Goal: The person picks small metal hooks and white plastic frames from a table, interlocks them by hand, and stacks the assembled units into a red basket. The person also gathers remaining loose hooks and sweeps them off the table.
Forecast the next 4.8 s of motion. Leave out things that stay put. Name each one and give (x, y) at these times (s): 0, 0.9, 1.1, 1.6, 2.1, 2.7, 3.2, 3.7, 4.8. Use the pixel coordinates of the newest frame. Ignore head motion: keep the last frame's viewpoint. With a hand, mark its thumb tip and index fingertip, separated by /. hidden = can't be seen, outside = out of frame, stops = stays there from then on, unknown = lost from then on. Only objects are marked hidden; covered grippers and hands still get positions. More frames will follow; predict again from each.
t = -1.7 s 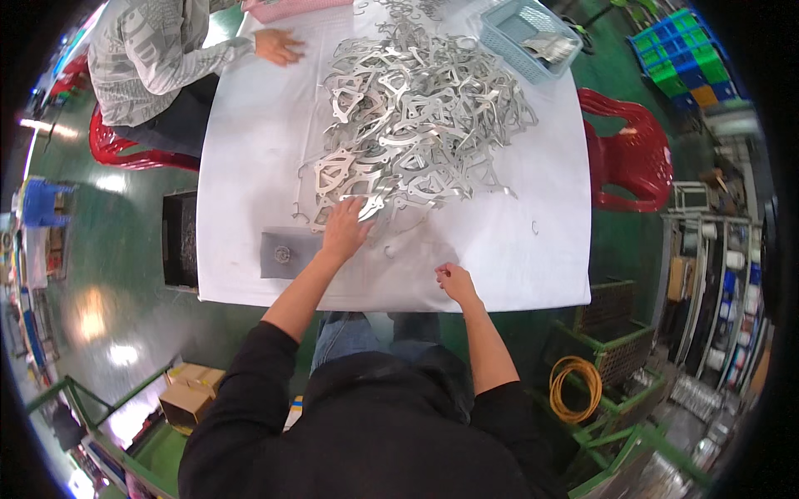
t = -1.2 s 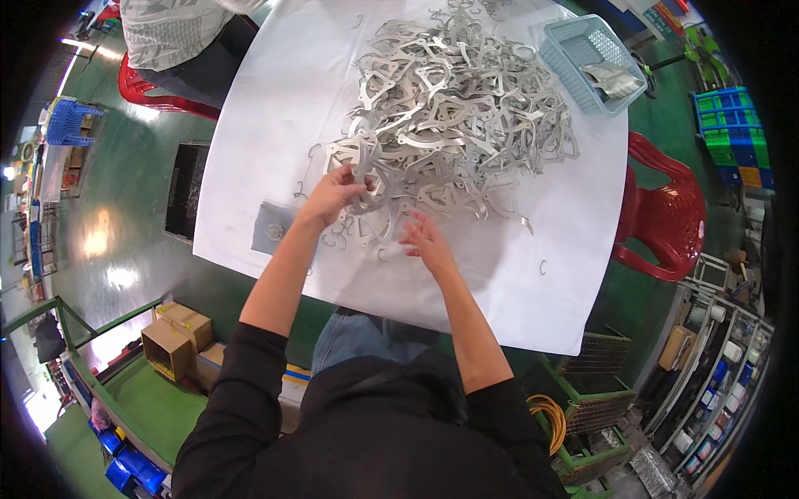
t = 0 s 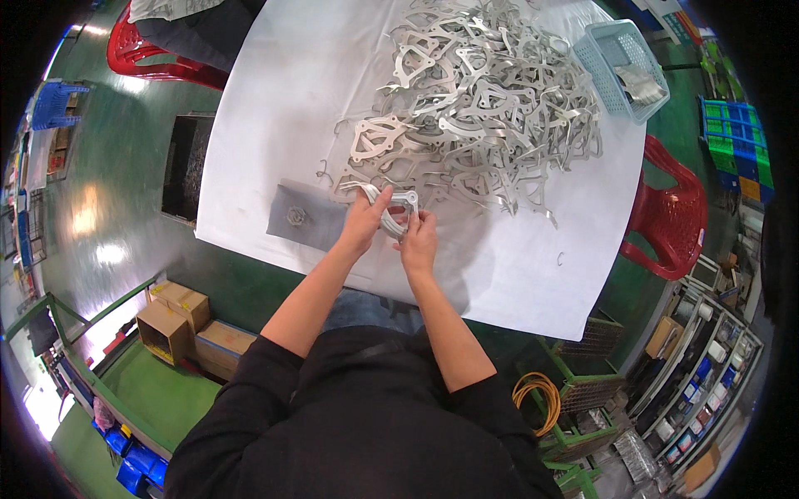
stack of silver metal frames: (391, 207) (353, 232) (344, 235) (367, 222) (427, 224) (429, 206) (430, 226) (411, 211) (426, 222)
silver metal frame: hidden (402, 209) (396, 199) (466, 225) (436, 243) hidden hidden hidden hidden
silver metal frame: hidden hidden hidden hidden hidden hidden (486, 180) (477, 154) hidden
left hand: (384, 184)/(379, 182) (347, 214)/(354, 216) (346, 224)/(353, 223) (374, 216)/(377, 210) (439, 220)/(440, 218) (450, 225)/(440, 209) (441, 226)/(442, 216) (422, 207)/(423, 198) (439, 223)/(438, 213)
right hand: (414, 213)/(416, 212) (406, 197)/(408, 205) (407, 176)/(402, 192) (476, 227)/(478, 227) (452, 233)/(452, 227) (483, 207)/(489, 204) (512, 184)/(507, 172) (492, 197)/(482, 194) (512, 211)/(515, 201)

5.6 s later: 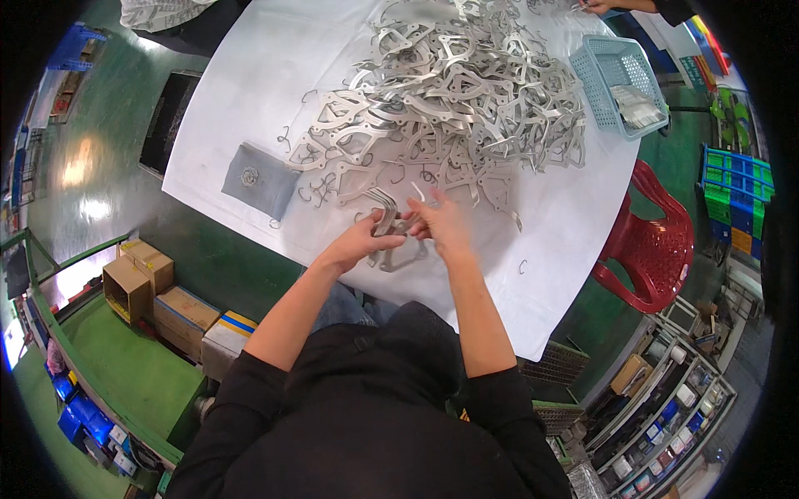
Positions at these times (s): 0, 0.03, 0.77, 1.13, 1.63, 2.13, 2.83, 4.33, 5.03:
stack of silver metal frames: (386, 221) (386, 221) (293, 199) (288, 193) (327, 189) (263, 193) (304, 181) (327, 195) (373, 205)
silver metal frame: hidden hidden (363, 178) (393, 213) (343, 210) hidden hidden hidden hidden
left hand: (398, 236)/(400, 217) (395, 236)/(396, 218) (302, 206)/(304, 202) (296, 194)/(305, 190) (336, 195)/(341, 193) (272, 201)/(281, 194) (319, 192)/(326, 185) (342, 197)/(346, 186) (387, 212)/(388, 203)
right hand: (413, 200)/(431, 191) (407, 200)/(424, 190) (388, 146)/(391, 156) (420, 176)/(414, 181) (371, 173)/(362, 176) (360, 144)/(365, 142) (339, 144)/(353, 146) (419, 174)/(429, 173) (506, 214)/(518, 206)

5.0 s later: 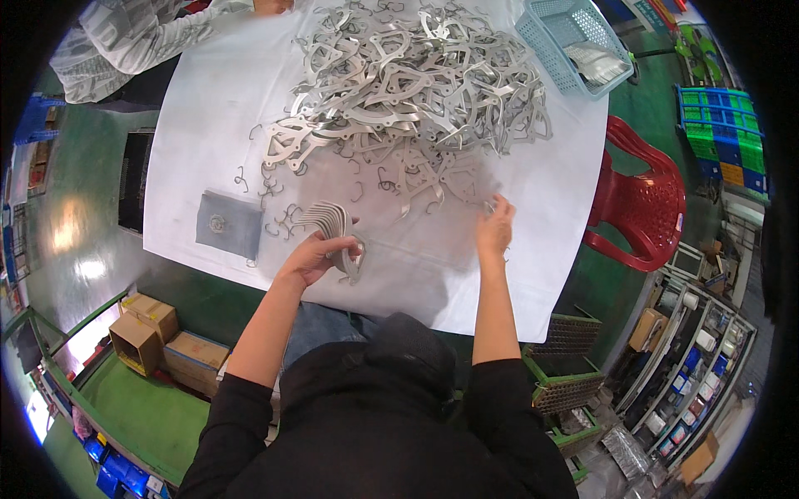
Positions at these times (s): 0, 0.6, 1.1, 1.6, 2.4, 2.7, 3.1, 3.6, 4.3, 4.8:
stack of silver metal frames: (336, 233) (361, 215) (338, 236) (317, 239) (369, 224) (364, 233) (354, 237) (361, 250) (448, 233) (524, 186)
silver metal frame: (469, 185) (445, 234) (358, 268) hidden hidden hidden hidden hidden hidden hidden
silver metal frame: (418, 182) (418, 182) (418, 182) (416, 178) (387, 272) (385, 274) hidden hidden hidden hidden
left hand: (350, 238)/(351, 227) (379, 221)/(380, 209) (357, 238)/(355, 229) (339, 244)/(336, 235) (378, 225)/(383, 213) (381, 248)/(381, 233) (367, 254)/(372, 238) (374, 289)/(380, 266) (405, 248)/(403, 227) (488, 181)/(499, 161)
right hand: (480, 209)/(491, 198) (461, 184)/(462, 180) (465, 194)/(465, 172) (407, 220)/(398, 212) (380, 189)/(365, 187) (367, 194)/(361, 180) (377, 268)/(366, 226) (374, 269)/(369, 257) (423, 257)/(434, 248) (538, 229)/(581, 190)

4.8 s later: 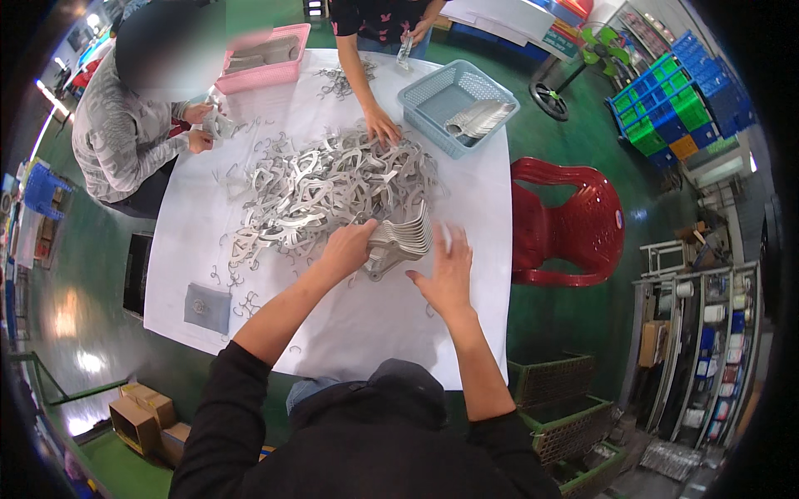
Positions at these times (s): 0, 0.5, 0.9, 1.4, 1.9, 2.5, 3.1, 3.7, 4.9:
stack of silver metal frames: (398, 242) (393, 200) (410, 184) (426, 145) (455, 109) (459, 129) (460, 127) (461, 135) (466, 129)
left hand: (367, 246)/(371, 229) (371, 212)/(385, 199) (385, 195)/(389, 189) (409, 167)/(409, 162) (367, 149)/(365, 133) (323, 232)/(322, 222) (321, 234)/(322, 220) (321, 235)/(321, 221) (307, 242)/(307, 232)
right hand: (415, 271)/(437, 226) (404, 237)/(398, 186) (418, 213)/(422, 178) (422, 160)/(421, 126) (460, 108)/(465, 103) (455, 136)/(462, 131) (448, 135)/(441, 123) (476, 136)/(476, 133) (436, 139)/(428, 138)

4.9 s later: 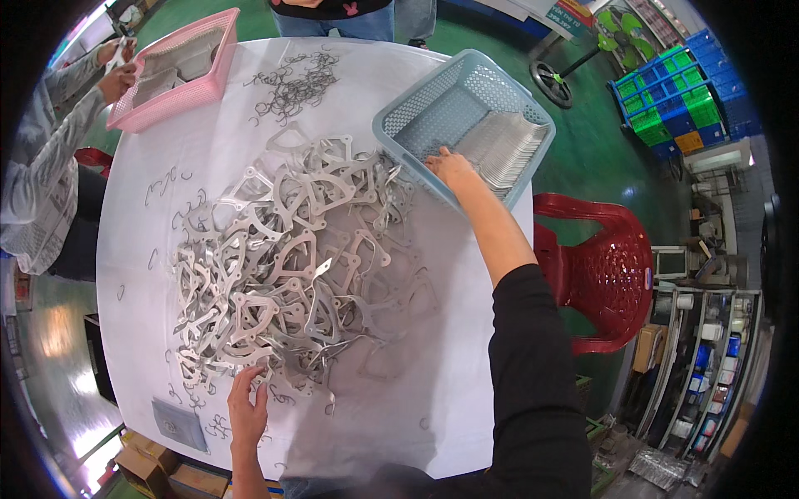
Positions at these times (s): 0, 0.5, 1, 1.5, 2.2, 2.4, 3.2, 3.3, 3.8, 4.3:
stack of silver metal frames: (484, 171) (485, 198) (485, 198) (485, 198) hidden hidden hidden hidden hidden hidden
stack of silver metal frames: hidden hidden (326, 419) (326, 422) (293, 404) (291, 409) (299, 410) (319, 418) (307, 403) (336, 400)
silver metal frame: hidden hidden hidden hidden hidden hidden (352, 409) (341, 424) hidden hidden
silver metal frame: hidden hidden hidden (412, 311) (412, 311) (412, 311) (412, 311) (412, 311) (419, 301) (358, 423)
left hand: (263, 386)/(261, 371) (278, 402)/(276, 387) (333, 419)/(336, 406) (327, 411)/(338, 397) (283, 384)/(300, 374) (283, 393)/(292, 376) (302, 396)/(312, 388) (311, 398)/(327, 394) (316, 402)/(323, 388) (341, 398)/(345, 380)
right hand: (432, 174)/(421, 169) (438, 199)/(430, 182) (370, 320)/(381, 304) (339, 353)/(349, 339) (329, 395)/(326, 394) (333, 397)/(334, 395) (373, 420)/(374, 425) (365, 428)/(369, 431) (426, 317)/(427, 301) (374, 396)/(373, 393)

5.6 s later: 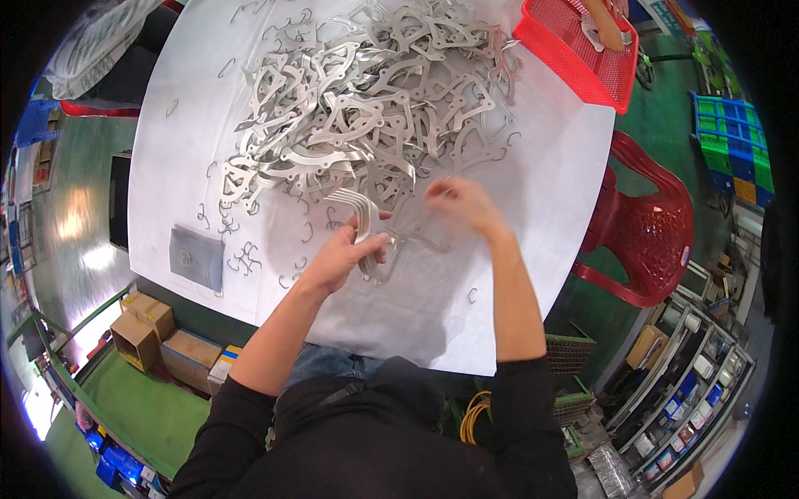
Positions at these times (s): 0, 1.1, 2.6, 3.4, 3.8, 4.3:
stack of silver metal frames: (368, 232) (342, 259) (258, 224) (222, 240) (239, 265) (234, 265)
silver metal frame: hidden hidden hidden (292, 133) (322, 207) (261, 265)
left hand: (386, 237)/(387, 218) (359, 260)/(361, 242) (271, 218)/(274, 200) (228, 233)/(234, 215) (246, 262)/(252, 243) (243, 258)/(245, 240)
right hand: (438, 206)/(436, 196) (447, 233)/(456, 234) (357, 204)/(362, 191) (297, 119)/(300, 129) (315, 216)/(316, 208) (261, 238)/(262, 223)

